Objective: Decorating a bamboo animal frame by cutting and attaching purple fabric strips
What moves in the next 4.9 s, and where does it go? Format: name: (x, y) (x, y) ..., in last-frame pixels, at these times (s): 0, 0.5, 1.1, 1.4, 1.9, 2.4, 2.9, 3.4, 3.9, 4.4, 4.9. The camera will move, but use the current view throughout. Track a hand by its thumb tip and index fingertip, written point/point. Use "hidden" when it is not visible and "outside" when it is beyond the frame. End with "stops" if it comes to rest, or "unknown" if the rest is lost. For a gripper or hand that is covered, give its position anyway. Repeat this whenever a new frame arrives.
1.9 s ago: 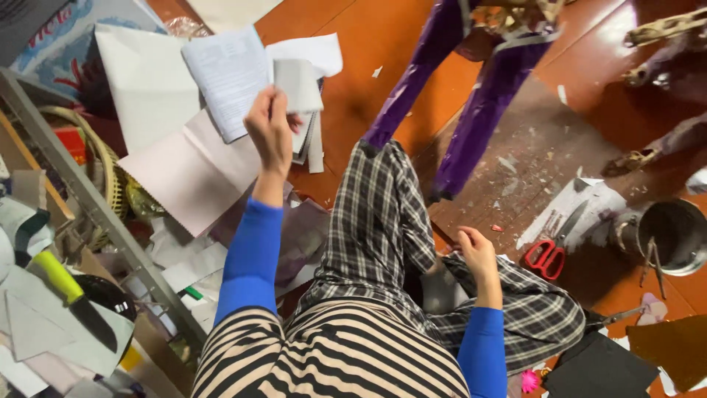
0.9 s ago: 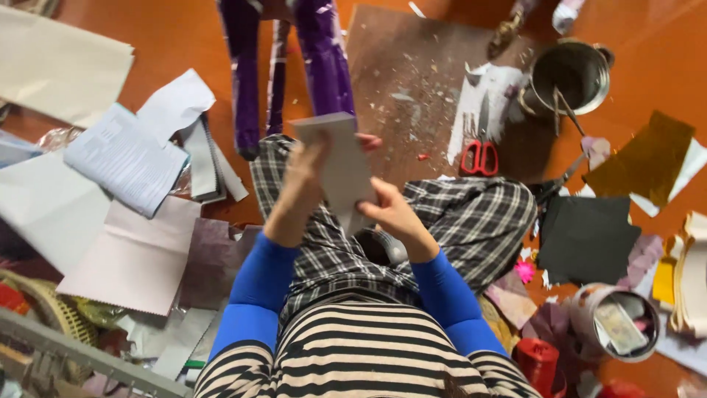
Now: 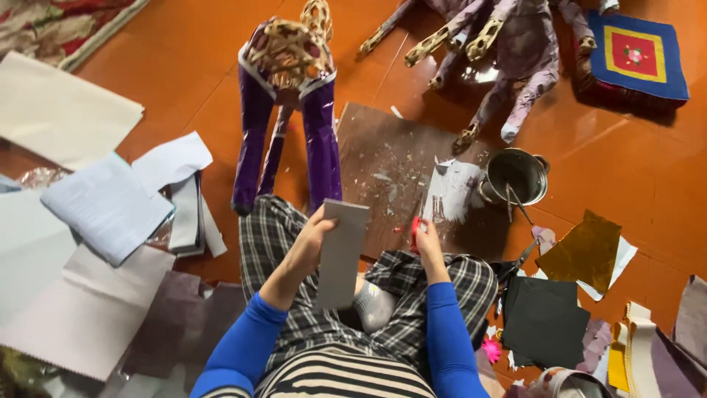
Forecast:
folded stack of white-backed strips: (341, 252) (323, 225) (323, 227) (325, 253) (347, 265) (396, 275) (370, 276) (357, 226) (345, 238) (337, 245) (349, 255)
red-handled scissors: (419, 224) (388, 301) (379, 302) (375, 305) (382, 301) (437, 268) (366, 331) (407, 303) (398, 300) (395, 299) (391, 285)
left hand: (337, 223)/(340, 200) (318, 217)/(312, 186) (318, 225)/(312, 192) (319, 248)/(331, 218) (346, 259)/(356, 234) (385, 273)/(397, 250) (383, 248)/(398, 252) (351, 223)/(365, 213) (347, 226)/(351, 214) (343, 225)/(346, 197) (352, 249)/(364, 222)
right hand: (413, 225)/(422, 217) (421, 327)/(369, 303) (400, 331)/(360, 305) (407, 320)/(355, 311) (397, 301)/(370, 307) (410, 280)/(423, 264) (364, 328)/(357, 318) (409, 325)/(388, 304) (406, 327)/(380, 302) (401, 322)/(376, 302) (418, 293)/(371, 290)

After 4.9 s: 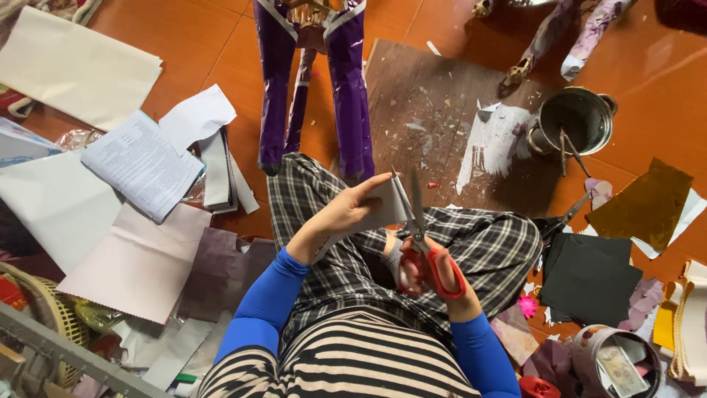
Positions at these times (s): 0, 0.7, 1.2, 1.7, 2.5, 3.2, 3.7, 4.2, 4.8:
folded stack of white-backed strips: (376, 210) (413, 213) (434, 208) (451, 204) (446, 197) (445, 195) (439, 196) (434, 195) (440, 192)
red-handled scissors: (422, 243) (492, 173) (500, 187) stops
wooden glue stick: (563, 154) (563, 154) (563, 154) (563, 154) (570, 146) (580, 140) (538, 149) (532, 149) (542, 141)
left hand: (379, 204)/(392, 175) (414, 209)/(429, 199) (405, 215)/(428, 219) (424, 194)/(425, 190) (410, 204)/(410, 200) (409, 200)/(410, 198) (406, 199)/(404, 197) (402, 199)/(401, 199) (403, 195)/(404, 194)
right hand: (450, 251)/(399, 247) (488, 175)/(494, 177) (444, 179)/(429, 190) (454, 184)/(463, 178) (542, 160)/(557, 161) (581, 170)/(582, 167) (527, 180)/(525, 178) (524, 179)/(512, 178) (532, 171)/(534, 171)

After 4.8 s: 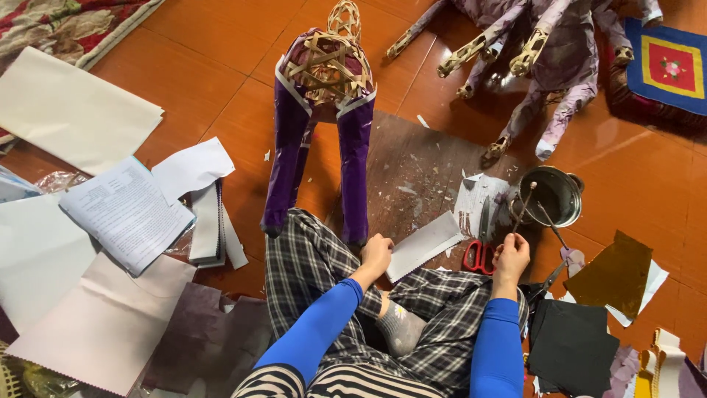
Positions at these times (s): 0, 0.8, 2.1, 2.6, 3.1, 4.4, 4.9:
wooden glue stick: (524, 209) (517, 210) (407, 269) (427, 282) (424, 213) (431, 233) (478, 218)
left hand: (392, 248)/(393, 247) (390, 236)/(386, 233) (397, 241)/(400, 242) (392, 236)/(394, 238) (398, 249)/(394, 253) (393, 248)/(391, 251) (388, 244)/(392, 246)
right hand: (512, 232)/(514, 232) (504, 236)/(505, 232) (428, 303)/(425, 292) (441, 310)/(438, 297) (429, 244)/(426, 232) (440, 261)/(440, 247) (435, 309)/(432, 295)

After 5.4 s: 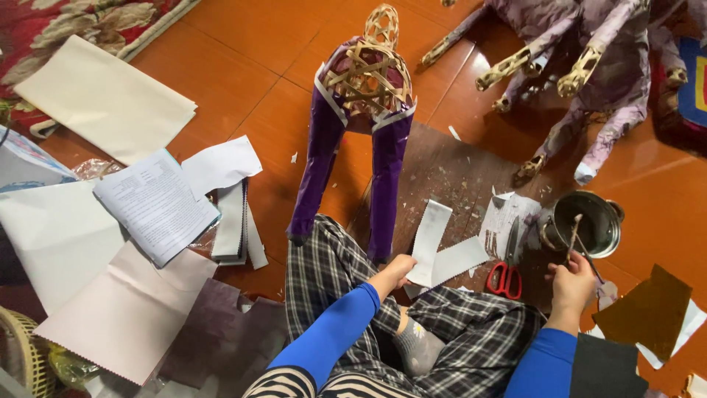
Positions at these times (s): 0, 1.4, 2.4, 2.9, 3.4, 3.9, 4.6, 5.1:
purple strip with white backing: (429, 241) (432, 244) (435, 251) (436, 245) (427, 244) (430, 262) (430, 293) (480, 337)
wooden glue stick: (573, 238) (558, 237) stops
left hand: (418, 260)/(422, 263) (424, 265)/(422, 264) (429, 284)/(429, 274) (423, 275)/(418, 269) (395, 279)/(414, 263) (417, 274)/(418, 271) (429, 286)/(431, 283) (421, 308)/(423, 302)
right hand: (558, 266)/(567, 250) (431, 295)/(431, 285) (433, 289)/(437, 291) (411, 256)/(411, 238) (377, 247)/(393, 222) (430, 282)/(432, 278) (438, 287)/(439, 283) (536, 319)/(527, 339)

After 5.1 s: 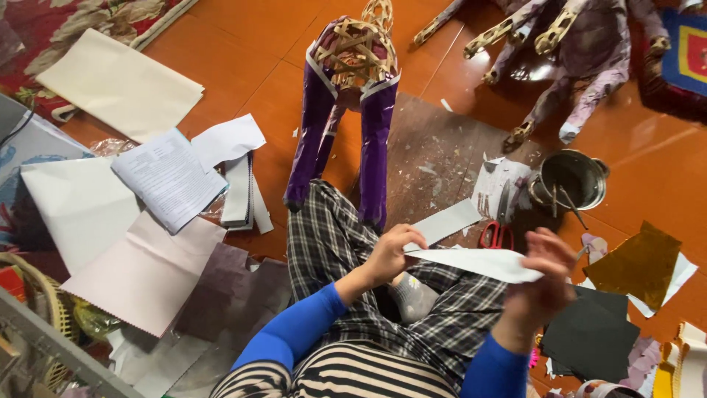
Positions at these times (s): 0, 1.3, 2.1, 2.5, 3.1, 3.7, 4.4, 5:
purple strip with white backing: (477, 263) (343, 70) (352, 76) (349, 78) (344, 80) stops
purple strip with white backing: hidden hidden hidden hidden hidden hidden (410, 219) (425, 209)
wooden glue stick: (555, 201) (555, 201) (555, 201) (555, 201) (555, 201) (555, 201) (555, 201) (534, 190)
left hand: (425, 256)/(426, 249) (287, 70)/(295, 79) (304, 70)/(311, 74) (303, 78)/(313, 85) (294, 80)/(319, 91) (335, 192)/(351, 199) (415, 205)/(408, 223) (412, 225)/(419, 218)
right hand: (527, 245)/(520, 263) (398, 76)/(391, 88) (404, 77)/(397, 92) (402, 85)/(402, 80) (393, 94)/(395, 85) (412, 231)/(421, 230) (410, 225)/(414, 223) (508, 186)/(524, 190)

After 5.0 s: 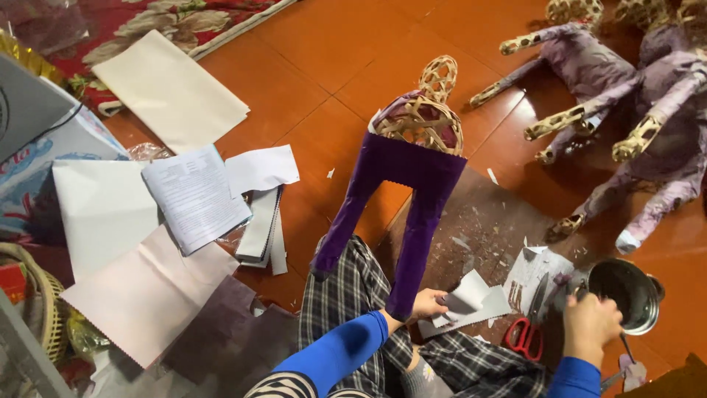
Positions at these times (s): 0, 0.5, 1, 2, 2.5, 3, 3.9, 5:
purple strip with white backing: (467, 294) (453, 275) (453, 278) (455, 279) (452, 276) (455, 277) (456, 276) (450, 273)
wooden glue stick: (585, 293) (606, 302) (586, 298) (595, 303) (606, 309) (596, 306) (597, 308) (465, 261)
left hand: (451, 309)/(459, 302) (441, 273)/(452, 286) (436, 294)/(440, 280) (432, 295)/(439, 286) (439, 295)/(440, 286) (445, 306)/(440, 287) (444, 299)/(447, 286) (438, 304)/(436, 296)
right hand: (566, 294)/(583, 301) (602, 326)/(602, 319) (566, 324)/(578, 316) (572, 324)/(582, 326) (582, 333)/(580, 325) (575, 330)/(585, 332) (576, 330)/(579, 328) (474, 298)/(469, 277)

